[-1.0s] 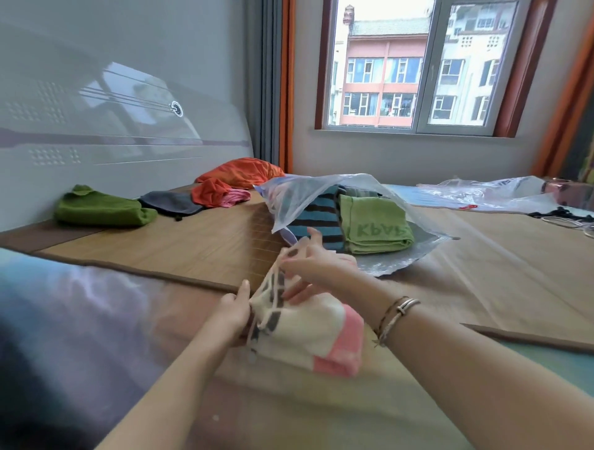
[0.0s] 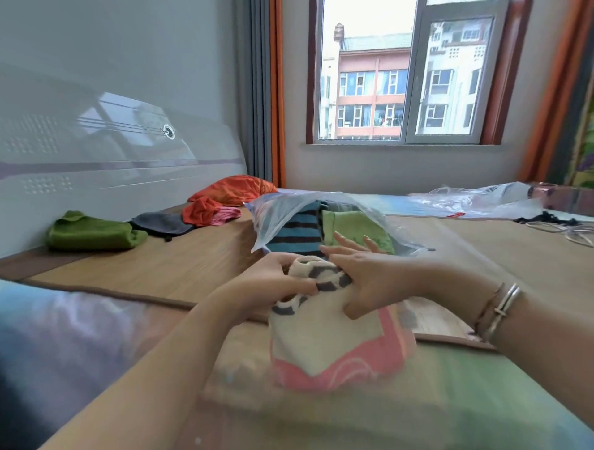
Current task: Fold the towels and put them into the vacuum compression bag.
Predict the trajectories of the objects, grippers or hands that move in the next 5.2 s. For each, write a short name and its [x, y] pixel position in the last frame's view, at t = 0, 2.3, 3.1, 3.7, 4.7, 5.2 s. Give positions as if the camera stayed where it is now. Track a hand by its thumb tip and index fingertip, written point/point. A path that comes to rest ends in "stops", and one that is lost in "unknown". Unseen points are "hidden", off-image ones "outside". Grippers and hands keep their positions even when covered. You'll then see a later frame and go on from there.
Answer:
cream and pink patterned towel: [336, 329] [289, 226] [295, 233] stops
olive green towel: [95, 233] [95, 233] [95, 233] [95, 233] [163, 273] [220, 320]
left hand: [319, 290]/[331, 269] [274, 255]/[274, 284] [132, 260]/[132, 268] [98, 265]/[94, 256] [128, 264]/[117, 275] [192, 296]/[199, 304]
right hand: [345, 313]/[323, 271] [273, 258]/[273, 248] [171, 261]/[171, 249] [119, 244]/[113, 242] [199, 280]/[191, 288] [264, 290]/[270, 305]

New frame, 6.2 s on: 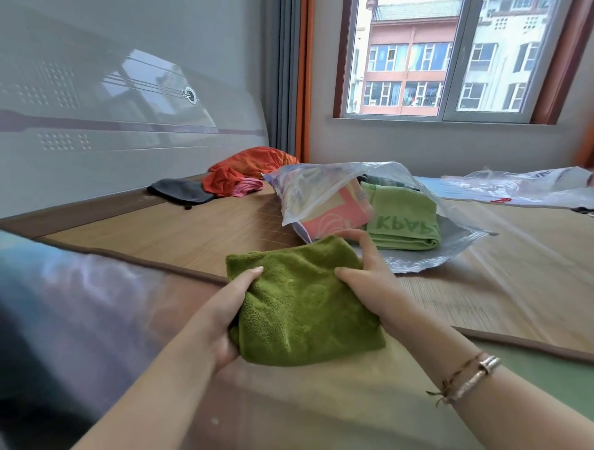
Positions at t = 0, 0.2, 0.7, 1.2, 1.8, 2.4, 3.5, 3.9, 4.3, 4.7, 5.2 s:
olive green towel: [303, 304] [316, 307] [318, 317] [375, 268] [380, 221] [391, 219] [395, 209] stops
clear vacuum compression bag: [367, 212] [367, 212] [367, 212] [367, 212] [367, 212] [361, 214] [381, 220] stops
left hand: [269, 268]/[286, 286] [282, 272]/[287, 286] [305, 284]/[311, 276] [360, 220]/[355, 212] [362, 248]/[358, 228] [376, 256]/[371, 261] [378, 266]/[376, 253] [290, 253]/[299, 253] [166, 230]/[175, 226] [188, 210]/[181, 198] [198, 203]/[195, 202]
right hand: [339, 272]/[332, 235] [356, 275]/[353, 249] [349, 300]/[331, 235] [380, 244]/[386, 222] [390, 205]/[395, 193] [383, 223]/[386, 205] [385, 239]/[380, 206] [321, 234]/[307, 201] [212, 221]/[214, 210] [224, 203]/[228, 188] [218, 198]/[219, 186]

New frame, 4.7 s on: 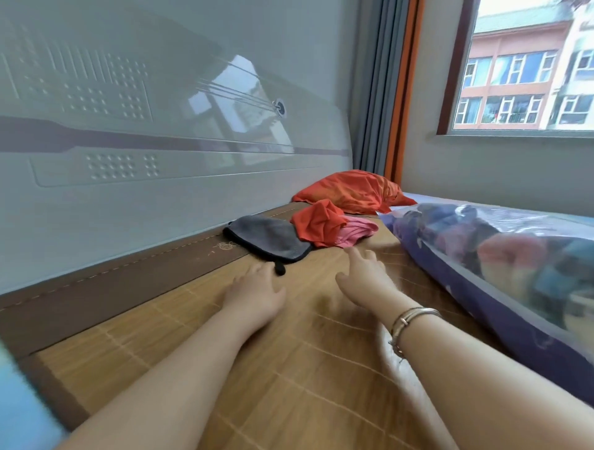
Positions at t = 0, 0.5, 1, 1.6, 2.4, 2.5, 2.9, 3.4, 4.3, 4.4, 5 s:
red-orange towel: [318, 223] [316, 222] [323, 239] outside hidden hidden hidden hidden hidden hidden hidden
pink towel: [356, 231] [356, 231] [368, 244] outside outside stops
grey cloth with black trim: [268, 238] [270, 237] [271, 257] [265, 444] [257, 430] stops
left hand: [285, 284]/[273, 259] [293, 261]/[287, 258] [299, 282]/[297, 279] outside unknown
right hand: [342, 273]/[345, 244] [316, 249]/[316, 229] [324, 265]/[331, 267] outside unknown

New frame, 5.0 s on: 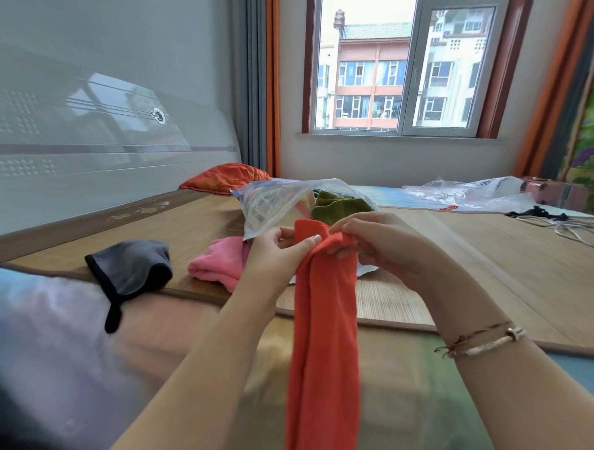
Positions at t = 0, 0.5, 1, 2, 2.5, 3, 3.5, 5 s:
red-orange towel: [325, 334] [309, 334] [389, 326] [392, 347] [390, 341] [384, 294] [380, 298] hidden
clear vacuum compression bag: [304, 202] [304, 202] [304, 202] [304, 202] [304, 202] [304, 202] [304, 202] [282, 204]
left hand: [319, 237]/[310, 236] [323, 249]/[322, 233] [339, 245]/[322, 220] [371, 314]/[388, 307] [345, 363]/[373, 311] [355, 279]/[352, 297] [352, 291]/[318, 287] [245, 249]/[249, 258]
right hand: [337, 229]/[325, 237] [339, 251]/[342, 233] [393, 257]/[404, 257] [440, 356]/[420, 319] [430, 347]/[422, 334] [412, 274]/[424, 273] [389, 281]/[403, 292] unknown

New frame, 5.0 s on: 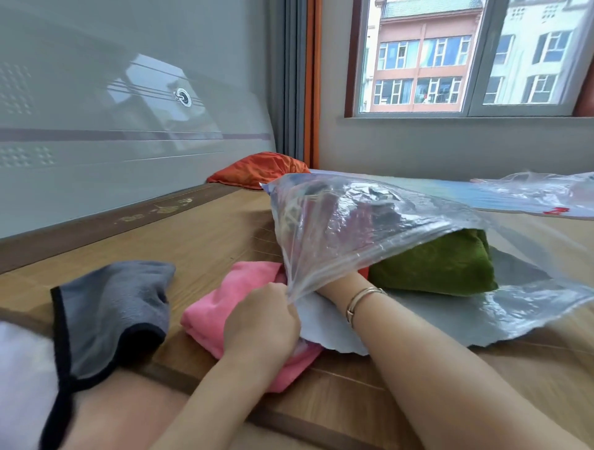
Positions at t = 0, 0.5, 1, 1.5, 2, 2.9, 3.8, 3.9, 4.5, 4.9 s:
red-orange towel: hidden [356, 242] [362, 261] stops
pink towel: [232, 311] [232, 311] [246, 311] [250, 320] outside outside outside outside outside outside
clear vacuum compression bag: [399, 251] [398, 243] [386, 239] stops
left hand: [285, 291]/[291, 309] [324, 290]/[299, 288] [196, 366]/[189, 343] [221, 377]/[233, 312] [363, 391]/[383, 375] outside [481, 370]/[476, 363] [468, 368]/[467, 365] [445, 397]/[462, 391] [465, 412]/[460, 395]

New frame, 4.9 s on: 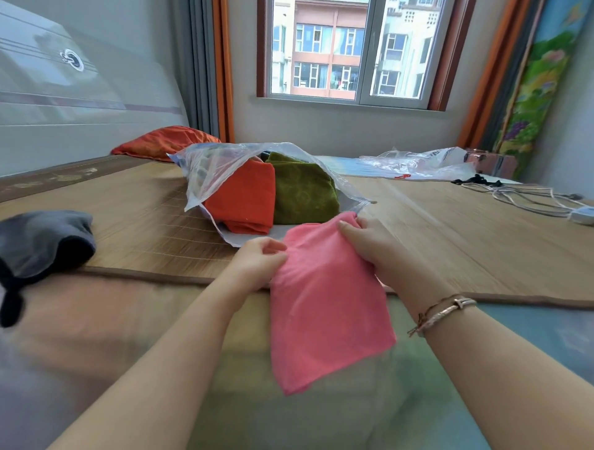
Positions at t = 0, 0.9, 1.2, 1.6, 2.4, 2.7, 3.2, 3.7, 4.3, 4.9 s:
pink towel: [327, 299] [325, 307] [326, 316] [319, 276] [316, 270] [291, 213] [301, 193] [301, 194] [283, 180] [291, 188]
left hand: [287, 255]/[289, 251] [290, 296]/[304, 299] [285, 301]/[276, 299] [281, 253]/[290, 251] [300, 253]/[273, 261] [280, 209]/[267, 203] [288, 227]/[274, 217] [274, 229]/[280, 233] [249, 279]/[258, 261] [210, 243]/[225, 232]
right hand: [339, 222]/[333, 226] [341, 290]/[336, 289] [351, 317]/[357, 304] [382, 269]/[357, 247] [322, 260]/[337, 254] [311, 218]/[310, 189] [320, 185]/[323, 177] [297, 213]/[292, 184] [267, 204]/[268, 180] [261, 214]/[254, 204]

